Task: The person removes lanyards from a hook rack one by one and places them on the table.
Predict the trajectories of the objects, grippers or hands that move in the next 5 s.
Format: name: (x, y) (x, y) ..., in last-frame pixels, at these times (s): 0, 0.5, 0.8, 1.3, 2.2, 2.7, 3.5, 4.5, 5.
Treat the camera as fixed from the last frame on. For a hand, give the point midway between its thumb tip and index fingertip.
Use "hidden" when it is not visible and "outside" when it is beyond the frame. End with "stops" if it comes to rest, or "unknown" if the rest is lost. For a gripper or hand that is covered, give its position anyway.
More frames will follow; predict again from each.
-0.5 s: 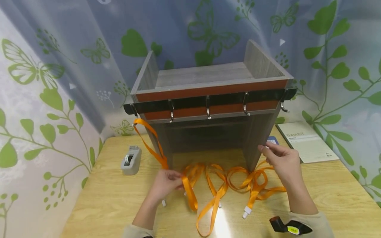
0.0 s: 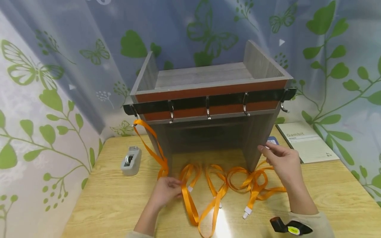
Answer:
orange lanyard with white clip: (185, 189) (182, 192) (183, 197) stops
orange lanyard with white clip: (163, 163) (163, 163) (163, 163) (163, 163) (164, 162) (162, 161) (125, 148) (138, 160) (153, 172)
left hand: (184, 184) (181, 186) (179, 181) (170, 169) (169, 164) (168, 163) (152, 146) (163, 158) (170, 176)

